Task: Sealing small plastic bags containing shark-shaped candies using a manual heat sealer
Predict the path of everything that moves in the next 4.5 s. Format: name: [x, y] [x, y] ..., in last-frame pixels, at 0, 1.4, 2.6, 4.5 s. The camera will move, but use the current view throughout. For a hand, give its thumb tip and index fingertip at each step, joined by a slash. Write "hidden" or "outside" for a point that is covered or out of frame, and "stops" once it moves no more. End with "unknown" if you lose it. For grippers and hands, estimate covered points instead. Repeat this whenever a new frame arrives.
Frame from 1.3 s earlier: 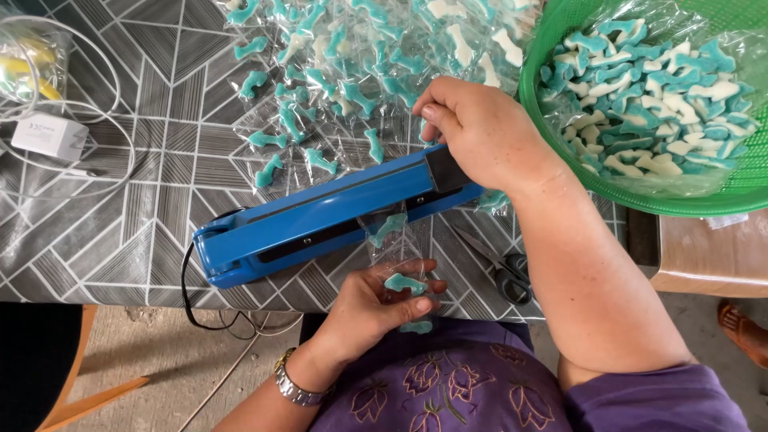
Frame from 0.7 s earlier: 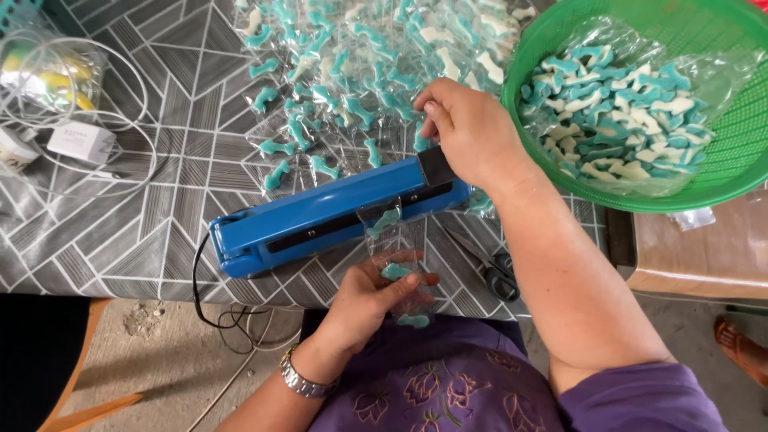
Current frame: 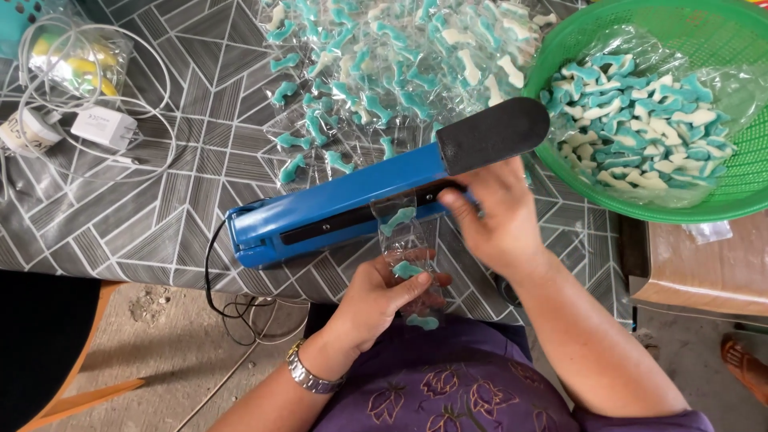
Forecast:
left hand: [430, 275]/[432, 257] [434, 279]/[434, 256] [396, 249]/[403, 237] [443, 318]/[454, 283]
right hand: [445, 192]/[445, 177] [419, 191]/[411, 171] [438, 232]/[445, 201] unknown

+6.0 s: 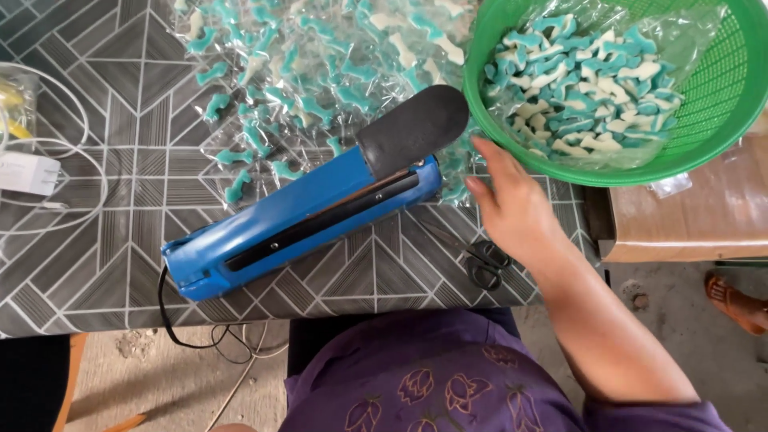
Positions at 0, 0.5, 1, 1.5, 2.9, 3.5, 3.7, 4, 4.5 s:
green basket of shark candies: [612, 74] [612, 74] [624, 75] [662, 50] [691, 49] stops
small bunch of clear bags with teal candies: [456, 174] [456, 174] [456, 174] [456, 174] hidden [455, 181] [463, 178] [481, 177] [510, 197]
left hand: [586, 356]/[563, 359] [450, 355]/[456, 307] [436, 300]/[444, 274] [437, 291]/[443, 272] [516, 58]/[513, 29] [529, 315]/[546, 307] [471, 345]/[476, 317] [463, 345]/[468, 314] [498, 163]/[497, 151]
right hand: [468, 182]/[475, 142] [443, 160]/[454, 114] [582, 145]/[547, 139] [656, 142]/[619, 139] [452, 131]/[476, 105] [410, 149]/[461, 97] [428, 151]/[457, 105] [470, 151]/[467, 108] [495, 172]/[492, 155]

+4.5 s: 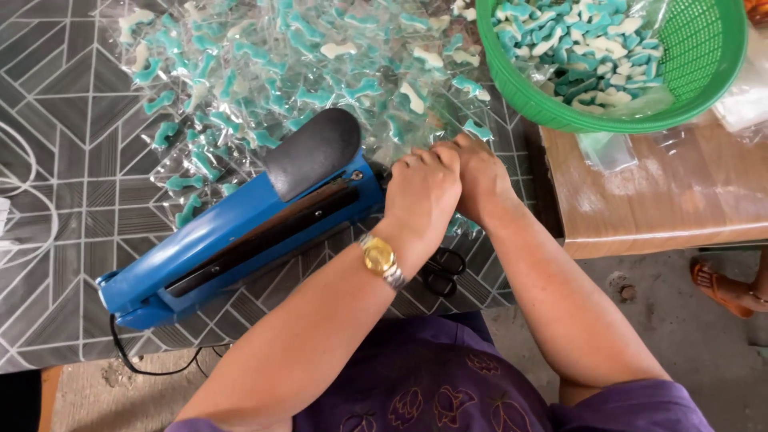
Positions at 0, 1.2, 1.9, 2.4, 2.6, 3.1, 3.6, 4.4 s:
clear bag with one shark candy: hidden hidden [495, 222] [381, 290] [356, 281] [363, 285] stops
small bunch of clear bags with teal candies: [456, 198] [454, 181] [462, 178] [462, 178] [462, 178] [462, 178] [462, 178] [433, 162]
left hand: [438, 166]/[438, 155] [397, 94]/[408, 67] [493, 263]/[495, 254] [400, 305]/[412, 302] [371, 308]/[387, 307] stops
right hand: [449, 173]/[444, 157] [440, 206]/[459, 160] [514, 196]/[502, 165] [435, 168]/[431, 152] [403, 119]/[460, 76] [374, 47]/[397, 20] [401, 138]/[398, 119] [398, 137]/[401, 133]

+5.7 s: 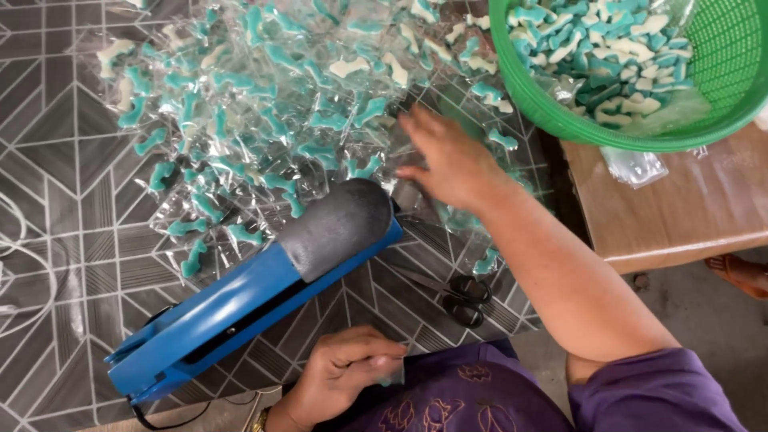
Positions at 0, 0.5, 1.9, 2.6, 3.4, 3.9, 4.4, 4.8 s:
clear bag with one shark candy: [386, 366] [385, 370] [388, 368] [380, 364] [381, 359] [373, 310] [313, 310] [301, 301]
small bunch of clear bags with teal candies: [468, 204] [508, 195] [494, 197] [497, 202] [486, 201] [475, 208] stops
left hand: [390, 359]/[403, 346] [394, 355]/[409, 345] [394, 355]/[410, 341] [384, 352]/[397, 344] [382, 342]/[395, 331] [389, 323]/[401, 330] [343, 326]/[354, 308] [328, 322]/[353, 331]
right hand: [402, 171]/[406, 118] [398, 203]/[393, 156] [420, 168]/[435, 134] [424, 208]/[426, 190] [476, 135]/[475, 111] [387, 295]/[382, 261] [331, 320]/[322, 290] [323, 365]/[281, 275]

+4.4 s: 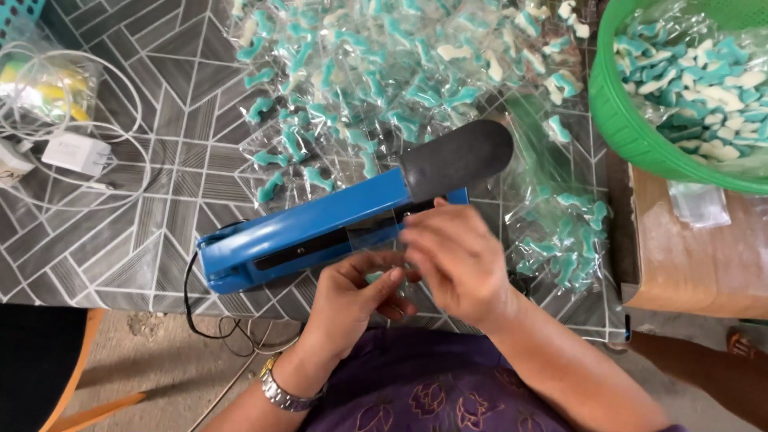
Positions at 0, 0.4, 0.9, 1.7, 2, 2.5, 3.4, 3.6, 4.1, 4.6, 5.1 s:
clear bag with one shark candy: [382, 246] [370, 237] [376, 224] stops
left hand: [402, 270]/[408, 262] [385, 266]/[402, 283] [390, 248]/[407, 263] [390, 244]/[406, 254] [393, 243]/[410, 254] [384, 232]/[404, 257] [390, 246]/[410, 252] [387, 248]/[410, 251] [384, 244]/[402, 256] [396, 254]/[404, 251] [382, 241]/[405, 248]
right hand: [406, 253]/[403, 225] [391, 289]/[362, 207] [393, 201]/[392, 159] [382, 138]/[393, 90] [380, 135]/[390, 103] [381, 141]/[381, 113] [377, 144]/[374, 100] [381, 137]/[379, 101] [383, 138]/[381, 106] [397, 109]/[416, 127] [576, 177]/[562, 93]

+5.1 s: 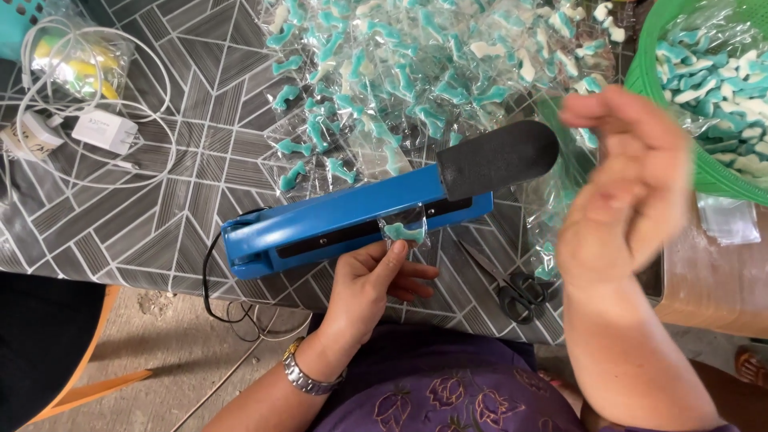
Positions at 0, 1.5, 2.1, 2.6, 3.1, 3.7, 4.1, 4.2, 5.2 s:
blue heat sealer with black handle: [374, 208] [370, 220] [367, 217] [366, 224] [371, 225] [370, 209] stops
left hand: [404, 242]/[424, 250] [419, 250]/[424, 250] [414, 247]/[430, 262] [415, 250]/[428, 259] [412, 246]/[427, 252] [410, 242]/[428, 254] stops
right hand: [619, 189]/[607, 105] [406, 128]/[425, 132] [412, 134]/[421, 119] [414, 133]/[422, 127] [432, 116]/[454, 118] [415, 260]/[424, 198] [397, 291]/[396, 209] [399, 288]/[396, 216] [420, 189]/[414, 162]

